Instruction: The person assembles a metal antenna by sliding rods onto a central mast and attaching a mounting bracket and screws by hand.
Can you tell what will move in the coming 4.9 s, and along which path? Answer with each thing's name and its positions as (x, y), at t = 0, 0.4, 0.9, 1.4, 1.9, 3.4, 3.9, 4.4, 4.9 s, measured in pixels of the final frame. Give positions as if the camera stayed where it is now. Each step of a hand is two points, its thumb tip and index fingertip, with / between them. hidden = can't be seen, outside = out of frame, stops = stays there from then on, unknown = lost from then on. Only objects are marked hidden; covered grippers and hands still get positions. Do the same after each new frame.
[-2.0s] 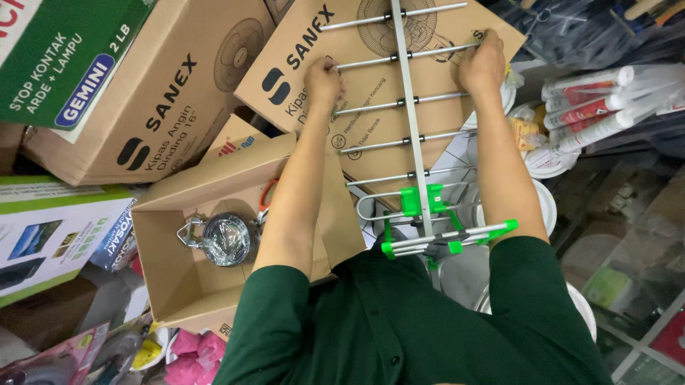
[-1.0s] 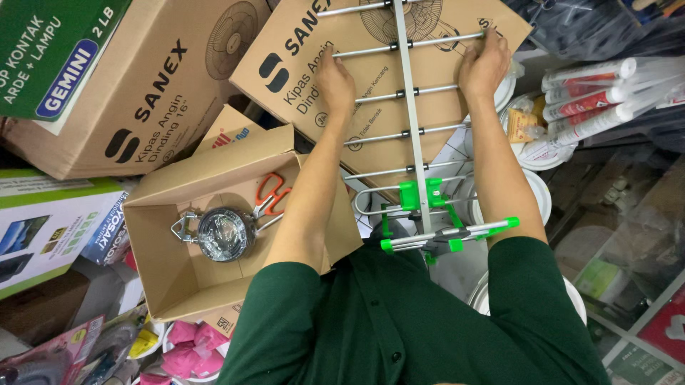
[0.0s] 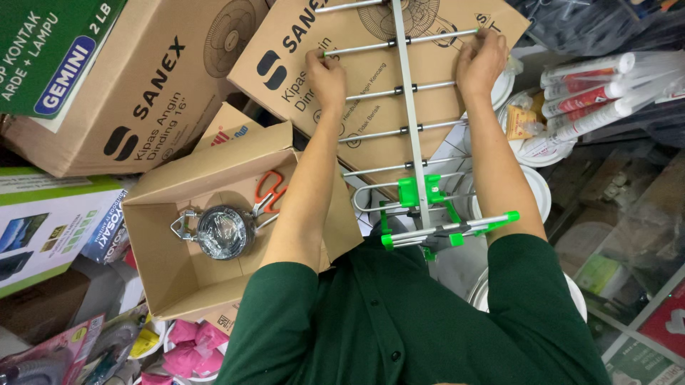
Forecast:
metal antenna with green fittings: (408, 90) (407, 89) (406, 90) (406, 91) (408, 90) (386, 121) (386, 121) (386, 121) (391, 117)
left hand: (328, 58)/(322, 51) (329, 57)/(322, 53) (330, 58)/(323, 51) (327, 58)/(325, 50) (309, 47)/(306, 37) (229, 288)/(234, 274) (283, 369)/(287, 336) (357, 90)/(353, 67) (322, 43)/(287, 11)
right hand: (469, 46)/(480, 33) (467, 46)/(479, 29) (466, 46)/(475, 32) (466, 46)/(479, 30) (512, 37)/(511, 20) (220, 319)/(203, 319) (308, 353)/(296, 366) (502, 60)/(504, 55) (476, 1)/outside

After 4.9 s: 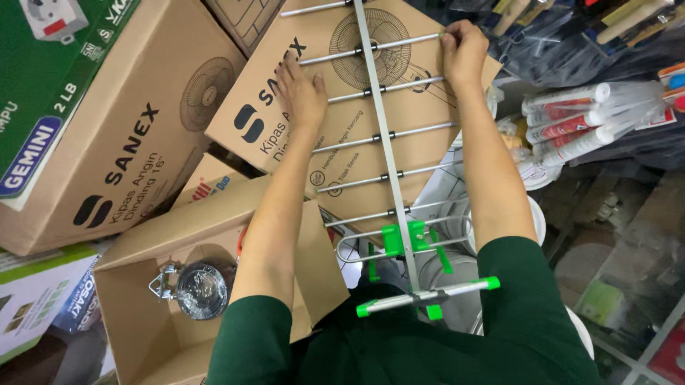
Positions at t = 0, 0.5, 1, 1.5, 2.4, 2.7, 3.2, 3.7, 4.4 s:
metal antenna with green fittings: (384, 137) (382, 133) (379, 128) (378, 126) (380, 128) (380, 132) (373, 155) (367, 192) outside
left hand: (319, 76)/(288, 51) (319, 78)/(291, 59) (314, 72)/(286, 52) (313, 74)/(292, 50) (319, 77)/(296, 51) (326, 85)/(292, 58) (347, 191)/(337, 155) (343, 266)/(335, 228) outside
right hand: (448, 34)/(452, 31) (440, 29)/(442, 27) (433, 24)/(436, 20) (433, 21)/(436, 16) (433, 33)/(437, 8) (388, 130)/(400, 113) (377, 190)/(378, 147) (371, 223)/(375, 182) (427, 366)/(408, 324)

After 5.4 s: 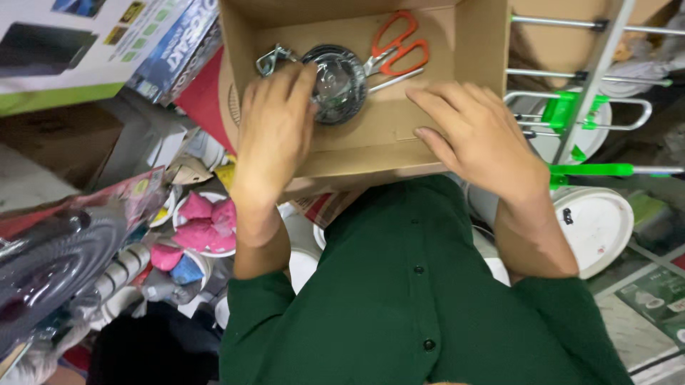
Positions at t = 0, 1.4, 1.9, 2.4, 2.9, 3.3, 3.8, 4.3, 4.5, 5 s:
wrapped coil of black cable: (334, 84) (392, 75) (408, 61) stops
small green end cap: hidden (315, 95) (315, 95) hidden hidden hidden hidden hidden hidden (322, 57)
left hand: (311, 108)/(311, 66) (281, 77)/(277, 43) (287, 78)/(280, 45) (290, 77)/(280, 41) (289, 79)/(281, 40) (291, 79)/(284, 41) (289, 79)/(280, 44) stops
right hand: (421, 134)/(412, 89) (396, 116)/(363, 34) (339, 89)/(339, 83) (323, 93)/(327, 84) (328, 114)/(318, 104) (327, 120)/(322, 111) (328, 94)/(319, 83) (333, 92)/(330, 82) (335, 99)/(328, 92) (331, 57)/(325, 55)

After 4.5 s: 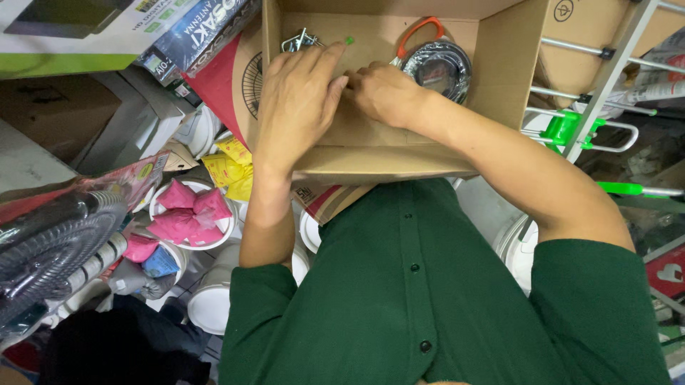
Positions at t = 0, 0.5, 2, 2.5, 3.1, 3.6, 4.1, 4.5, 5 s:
metal antenna with green fittings: (621, 56) (621, 56) (621, 56) (621, 56) (621, 56) (621, 56) (621, 56) (621, 56) outside
small green end cap: hidden (369, 60) hidden hidden hidden outside hidden hidden hidden
small green end cap: (349, 41) (349, 41) hidden hidden hidden hidden hidden hidden outside
left hand: (344, 80)/(342, 42) (342, 79)/(341, 44) (341, 82)/(339, 50) (382, 86)/(378, 10) (578, 113)/(611, 71) outside outside outside outside
right hand: (365, 101)/(357, 93) (377, 60)/(369, 57) (342, 83)/(334, 61) outside outside outside outside outside outside

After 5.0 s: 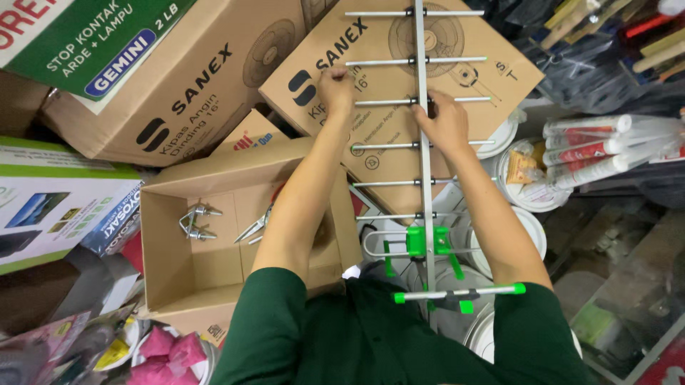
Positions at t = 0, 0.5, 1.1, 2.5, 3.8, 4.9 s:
metal antenna with green fittings: (425, 144) (427, 147) (427, 150) (427, 151) (426, 163) (472, 221)
small green end cap: (345, 65) (347, 68) (349, 68) (351, 68) (358, 56) (414, 94)
left hand: (347, 75)/(345, 73) (343, 71)/(341, 72) (345, 69)/(343, 69) (347, 70)/(347, 68) (356, 54)/(355, 57) (430, 174)/(437, 155)
right hand: (415, 107)/(428, 92) (418, 108)/(428, 96) (420, 109)/(429, 98) (421, 112)/(431, 101) (426, 122)/(445, 108) (491, 186)/(530, 170)

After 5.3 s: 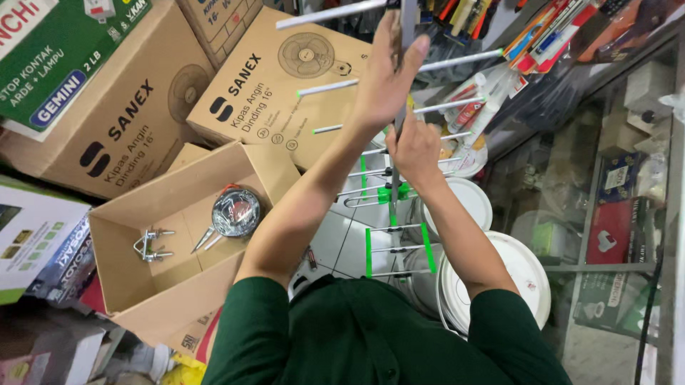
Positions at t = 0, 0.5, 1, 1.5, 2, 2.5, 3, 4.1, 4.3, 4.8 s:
metal antenna with green fittings: (396, 148) (428, 155) (405, 177) (379, 188) (379, 194) (380, 197) (381, 197) (377, 198) stops
small green end cap: hidden hidden hidden hidden (471, 141) (475, 128) (475, 127) (466, 135) (466, 136) (453, 132)
small green end cap: (299, 93) (336, 135) (321, 181) (294, 204) (296, 208) stops
left hand: (424, 35)/(406, 13) (449, 81)/(449, 92) (421, 132)/(422, 137) (382, 164)/(385, 168) (381, 177)/(386, 184) (385, 182)/(390, 190) (386, 182)/(391, 186) (354, 168)/(378, 191) stops
right hand: (389, 128)/(406, 103) (438, 204)/(434, 198) (445, 219)/(433, 218) (445, 191)/(442, 189) (479, 144)/(481, 139) (479, 131)/(479, 127) (481, 130)/(479, 126) (472, 133)/(447, 143) (472, 134)/(449, 149) (454, 167)/(440, 164)

